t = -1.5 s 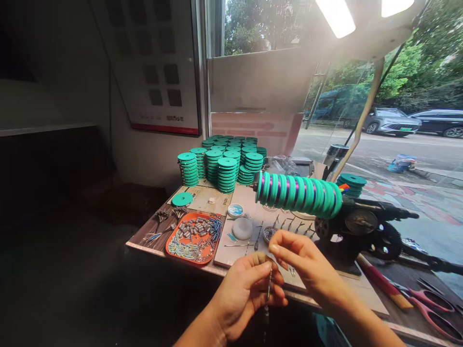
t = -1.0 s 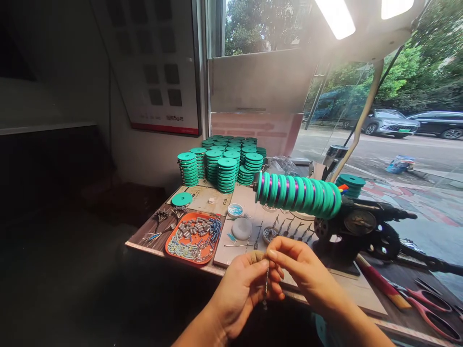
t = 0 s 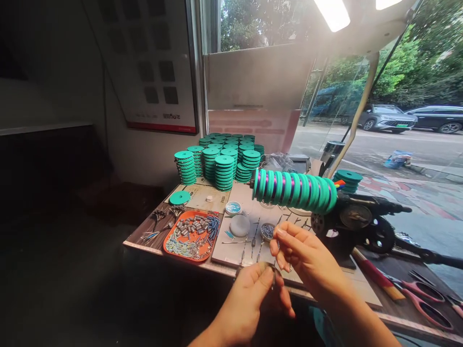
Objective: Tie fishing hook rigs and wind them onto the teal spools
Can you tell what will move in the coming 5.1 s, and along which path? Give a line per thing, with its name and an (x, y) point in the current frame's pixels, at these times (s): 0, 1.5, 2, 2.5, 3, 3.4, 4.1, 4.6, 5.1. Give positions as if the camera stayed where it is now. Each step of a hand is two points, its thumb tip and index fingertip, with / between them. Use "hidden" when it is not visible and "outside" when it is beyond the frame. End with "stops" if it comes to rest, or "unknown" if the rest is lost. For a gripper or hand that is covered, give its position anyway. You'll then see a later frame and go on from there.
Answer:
fishing line rig with metal sinker and beads: (275, 270) (275, 243) (271, 255) (264, 300) (260, 302) (267, 287) (265, 296) (265, 296) (267, 256)
left hand: (276, 263)/(285, 282) (281, 235)/(290, 245) (276, 247)/(282, 265) (269, 266)/(280, 284) (264, 279)/(272, 293) (274, 277)/(281, 290) (275, 274)/(283, 288) (270, 275)/(276, 284) (284, 264)/(274, 233)
right hand: (276, 230)/(278, 240) (278, 223)/(277, 230) (273, 225)/(274, 231) (275, 224)/(276, 232) (267, 261)/(263, 258) (265, 274)/(271, 285) (271, 270)/(272, 281) (272, 250)/(264, 253) (280, 213)/(280, 221)

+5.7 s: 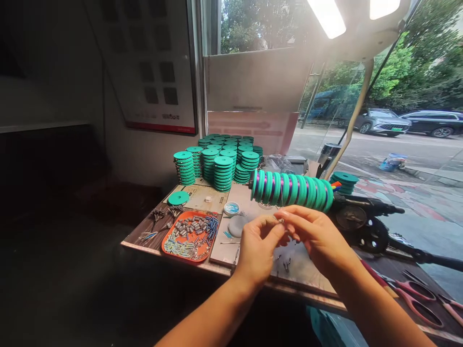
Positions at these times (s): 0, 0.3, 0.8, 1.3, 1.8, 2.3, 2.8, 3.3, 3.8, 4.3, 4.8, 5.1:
fishing line rig with metal sinker and beads: (279, 234) (279, 258) (268, 290) (267, 292) (266, 291) (266, 290) (268, 257) (272, 259) (271, 259) (272, 268) (273, 267) (271, 272)
left hand: (286, 224)/(289, 233) (284, 245)/(281, 255) (275, 254)/(280, 264) (274, 254)/(280, 264) (274, 253)/(283, 263) (274, 255)/(279, 261) (283, 218)/(285, 225) (283, 228)/(285, 237) (285, 218)/(286, 229) (285, 240)/(281, 250) (279, 245)/(282, 250) (277, 246)/(282, 247)
right hand: (278, 214)/(278, 220) (276, 208)/(274, 212) (276, 207)/(274, 212) (270, 253)/(277, 263) (271, 249)/(275, 260) (272, 242)/(273, 250) (277, 213)/(277, 222) (276, 213)/(275, 220) (278, 212)/(275, 219) (278, 212)/(278, 217) (274, 226)/(275, 232) (272, 238)/(276, 247)

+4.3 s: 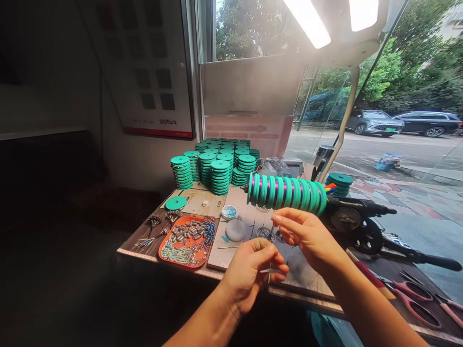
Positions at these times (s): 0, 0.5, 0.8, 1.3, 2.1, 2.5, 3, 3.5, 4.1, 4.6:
fishing line rig with metal sinker and beads: hidden hidden hidden hidden (280, 256) (272, 289) (265, 317) (264, 332) (275, 262) (260, 329)
left hand: (280, 244)/(277, 255) (275, 249)/(278, 254) (273, 250)/(278, 251) (271, 248)/(271, 251) (284, 258)/(291, 277) (270, 278)/(279, 305) (267, 303)/(271, 335) (271, 317)/(276, 340) (283, 253)/(285, 261) (275, 281)/(281, 299)
right hand: (273, 216)/(273, 221) (269, 230)/(271, 235) (268, 242)/(272, 251) (273, 235)/(270, 239) (280, 226)/(281, 236) (274, 232)/(279, 243) (276, 232)/(281, 244) (277, 231)/(280, 240) stops

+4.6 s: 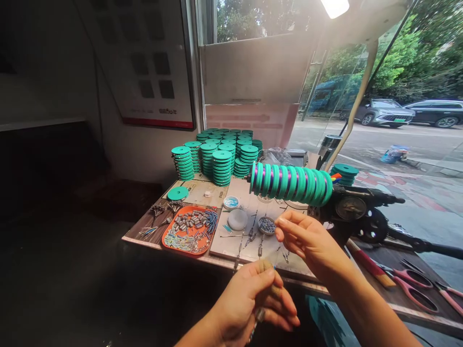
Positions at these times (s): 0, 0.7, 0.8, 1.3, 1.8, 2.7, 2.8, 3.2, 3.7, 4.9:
fishing line rig with metal sinker and beads: (260, 310) (259, 317) (260, 305) (257, 306) (276, 234) (272, 292) (273, 289) (273, 300) (267, 300) (278, 257)
left hand: (276, 266)/(281, 284) (271, 275)/(279, 295) (267, 272)/(278, 292) (263, 279)/(268, 298) (282, 248)/(279, 230) (282, 255)/(281, 265) (279, 255)/(279, 266) (277, 258)/(279, 270) (274, 261)/(276, 273) (285, 232)/(283, 246)
right hand: (277, 219)/(281, 228) (276, 217)/(282, 229) (277, 218)/(282, 228) (276, 217)/(283, 228) (280, 216)/(281, 226) (281, 207)/(281, 214) (280, 207)/(281, 214) (279, 207)/(279, 214) (281, 207)/(280, 215) (277, 222)/(283, 234)

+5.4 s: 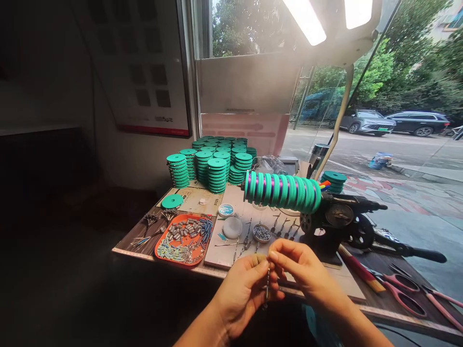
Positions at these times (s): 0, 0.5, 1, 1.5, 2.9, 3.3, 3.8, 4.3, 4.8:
fishing line rig with metal sinker and beads: (268, 284) (262, 268) hidden hidden hidden hidden hidden hidden hidden
fishing line rig with metal sinker and beads: hidden hidden (287, 250) (268, 306) (281, 248) (272, 285) (267, 312) (265, 305) (266, 300)
left hand: (273, 259)/(279, 268) (268, 252)/(268, 248) (289, 252)/(291, 260) (273, 278)/(280, 305) (286, 239)/(289, 253) (279, 251)/(288, 269) (273, 272)/(282, 293) (267, 275)/(274, 293) (270, 282)/(274, 294)
right hand: (270, 252)/(273, 266) (281, 227)/(276, 227) (283, 230)/(285, 238) (280, 232)/(280, 239) (282, 225)/(284, 233) stops

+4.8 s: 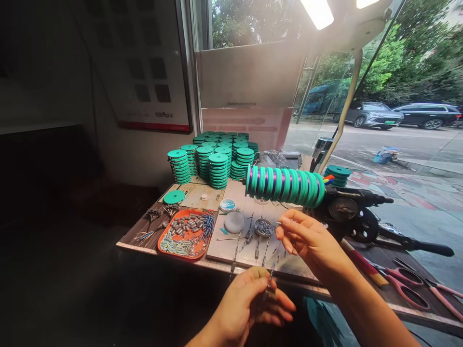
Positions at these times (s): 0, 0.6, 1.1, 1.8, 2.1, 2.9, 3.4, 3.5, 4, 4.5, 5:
fishing line rig with metal sinker and beads: (266, 293) (264, 295) (275, 251) (282, 233) (273, 293) (273, 294) (272, 285) (273, 264) (278, 253) (278, 247) (279, 268)
left hand: (271, 275)/(274, 287) (271, 276)/(273, 288) (287, 268)/(280, 235) (288, 227)/(290, 237) (283, 244)/(283, 258) (277, 252)/(282, 263) (275, 245)/(282, 250) (275, 232)/(284, 233) (290, 220)/(293, 231) (290, 218)/(289, 231) (281, 242)/(288, 254)
right hand: (281, 218)/(285, 227) (280, 217)/(285, 226) (282, 218)/(285, 225) (284, 208)/(283, 216) (286, 206)/(287, 213) (285, 206)/(286, 213) (284, 207)/(285, 215) (284, 209)/(285, 216) (283, 215)/(285, 223) (283, 215)/(287, 223) (278, 228)/(283, 239)

